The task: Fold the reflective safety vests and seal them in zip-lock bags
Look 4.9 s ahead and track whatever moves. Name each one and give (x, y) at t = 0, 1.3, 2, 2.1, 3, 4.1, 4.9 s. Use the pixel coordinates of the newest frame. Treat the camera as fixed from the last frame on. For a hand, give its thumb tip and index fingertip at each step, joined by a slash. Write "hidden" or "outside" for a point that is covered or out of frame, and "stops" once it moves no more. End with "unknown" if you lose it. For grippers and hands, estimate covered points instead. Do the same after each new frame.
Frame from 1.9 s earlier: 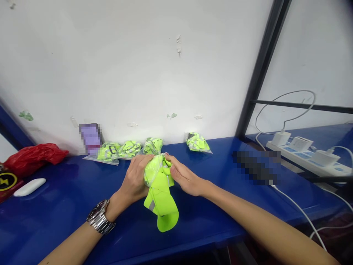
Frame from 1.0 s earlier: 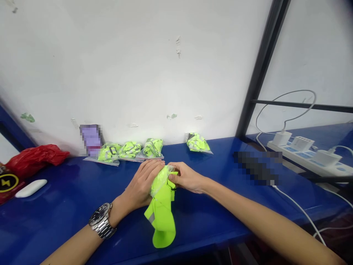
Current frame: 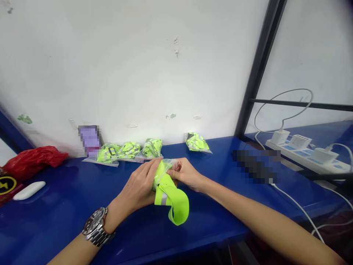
neon yellow reflective vest: (167, 190) (159, 175) (152, 177) (154, 177) (149, 172) (154, 169) (154, 179)
clear zip-lock bag: (164, 171) (156, 174) (148, 176) (149, 176) (152, 175) (156, 172) (153, 176)
left hand: (162, 181)/(164, 158) (163, 177)/(163, 158) (161, 187)/(163, 158) (162, 187)/(167, 162) (160, 185)/(166, 193) (161, 184)/(164, 191) (139, 161)/(138, 156)
right hand: (164, 174)/(168, 174) (168, 176)/(162, 174) (164, 176)/(164, 155) (166, 176)/(160, 164) (169, 174)/(173, 178) (173, 173)/(174, 176) (175, 160)/(166, 167)

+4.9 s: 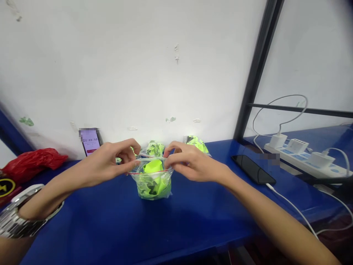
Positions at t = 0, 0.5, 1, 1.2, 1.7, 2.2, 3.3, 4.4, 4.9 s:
neon yellow reflective vest: (154, 181) (154, 181) (161, 176) (161, 175) (166, 170) (165, 171) (167, 174) (167, 175) (167, 177)
clear zip-lock bag: (153, 178) (154, 177) (161, 172) (161, 172) (166, 167) (165, 168) (167, 172) (167, 173) (166, 175)
left hand: (140, 163)/(138, 158) (131, 175)/(137, 171) (141, 156)/(141, 157) (141, 156)/(141, 157) (149, 162)/(151, 161) (148, 155)/(145, 155) (152, 161)/(151, 160) (147, 160)/(152, 161) (149, 160)/(150, 162)
right hand: (175, 162)/(165, 169) (172, 171)/(171, 172) (174, 147)/(179, 151) (176, 158)/(181, 156) (181, 154)/(176, 153) (182, 150)/(184, 153) (186, 157)/(185, 158) (188, 155)/(183, 158) (184, 157)/(184, 159)

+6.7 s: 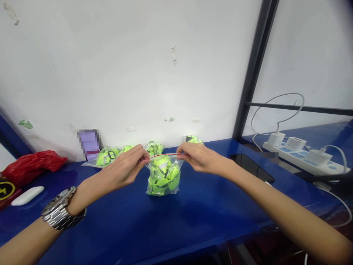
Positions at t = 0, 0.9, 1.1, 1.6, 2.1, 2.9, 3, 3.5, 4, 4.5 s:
left hand: (146, 161)/(147, 162) (150, 162)/(153, 162) (149, 162)/(152, 163) (151, 164)/(156, 161) (153, 163)/(154, 165) (156, 163)/(154, 167) (156, 163)/(154, 168) (156, 162)/(156, 166) (157, 163)/(157, 167) (160, 164)/(157, 168)
right hand: (180, 157)/(182, 158) (179, 157)/(181, 161) (179, 157)/(181, 161) (179, 158)/(179, 161) (178, 158)/(178, 161) (172, 159)/(172, 161) (172, 159)/(172, 162) (177, 159)/(175, 162) (171, 159)/(173, 163) (168, 162)/(171, 163)

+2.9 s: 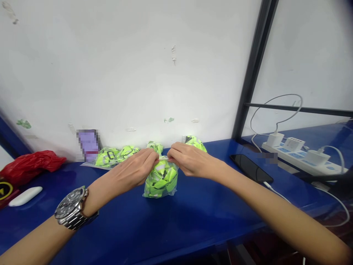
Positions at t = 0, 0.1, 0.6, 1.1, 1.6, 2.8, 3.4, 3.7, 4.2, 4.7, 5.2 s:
neon yellow reflective vest: (162, 180) (162, 180) (163, 181) (165, 180) (163, 181) (163, 179) (167, 163) (170, 151) stops
clear zip-lock bag: (162, 177) (162, 178) hidden hidden hidden (163, 177) hidden (168, 152) (170, 149) stops
neon yellow reflective vest: (195, 143) (195, 143) (195, 143) (195, 143) (195, 143) (195, 143) (195, 143) (195, 143) (191, 144) (197, 143) (159, 168)
clear zip-lock bag: (195, 143) (195, 143) (195, 143) (195, 143) (195, 143) (195, 143) (195, 143) (195, 143) (192, 145) (197, 145) (161, 173)
left hand: (156, 163)/(154, 167) (156, 163)/(154, 168) (157, 162)/(156, 166) (157, 163)/(157, 167) (160, 164)/(157, 168) (160, 168)/(148, 170) (167, 178)/(161, 171) (163, 181)/(158, 184) (159, 184)/(154, 189) (160, 183)/(154, 188) (163, 182)/(159, 187)
right hand: (172, 159)/(173, 162) (172, 159)/(172, 162) (178, 159)/(176, 162) (172, 159)/(173, 163) (168, 162)/(172, 163) (190, 164)/(187, 166) (181, 172)/(173, 151) (178, 159)/(169, 149) (183, 155)/(182, 142) (202, 138)/(202, 143) (167, 171)/(171, 181)

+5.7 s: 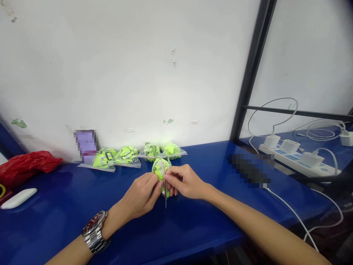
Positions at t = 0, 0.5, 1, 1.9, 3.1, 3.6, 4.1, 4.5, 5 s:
neon yellow reflective vest: (162, 171) (161, 171) (162, 173) (157, 171) (152, 164) (141, 170) (133, 175) (131, 185) (129, 193)
clear zip-lock bag: (163, 176) (162, 175) (160, 178) (158, 171) (179, 158) (196, 148) (189, 147) (198, 151) (200, 153)
left hand: (161, 185)/(158, 192) (161, 185)/(158, 193) (143, 180)/(140, 192) (144, 172)/(138, 169) (140, 169)/(140, 163) unknown
right hand: (165, 178)/(166, 185) (165, 183)/(166, 185) (176, 175)/(179, 179) (179, 157)/(180, 170) (194, 144)/(195, 153) (211, 141)/(210, 147) (197, 144)/(201, 144) (188, 154)/(183, 151) (152, 176)/(152, 170)

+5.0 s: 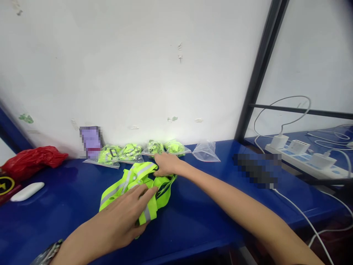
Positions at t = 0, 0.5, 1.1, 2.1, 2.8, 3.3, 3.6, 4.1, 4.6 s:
neon yellow reflective vest: (139, 190) (150, 141) (154, 162) (154, 158) (154, 158) (156, 156) (156, 157) stops
left hand: (141, 220)/(156, 194) (108, 145)/(118, 138) (168, 195)/(168, 189) (163, 185)/(166, 172) (158, 182)/(164, 175) (156, 177)/(157, 159) (157, 180)/(152, 156) (158, 184)/(159, 164) (164, 188)/(168, 171)
right hand: (157, 173)/(157, 167) (195, 148)/(195, 143) (176, 174)/(185, 186) (176, 183)/(166, 167) (173, 187)/(165, 166) (182, 171)/(178, 152) (180, 175)/(177, 149) (181, 180)/(176, 149) (178, 187)/(170, 156)

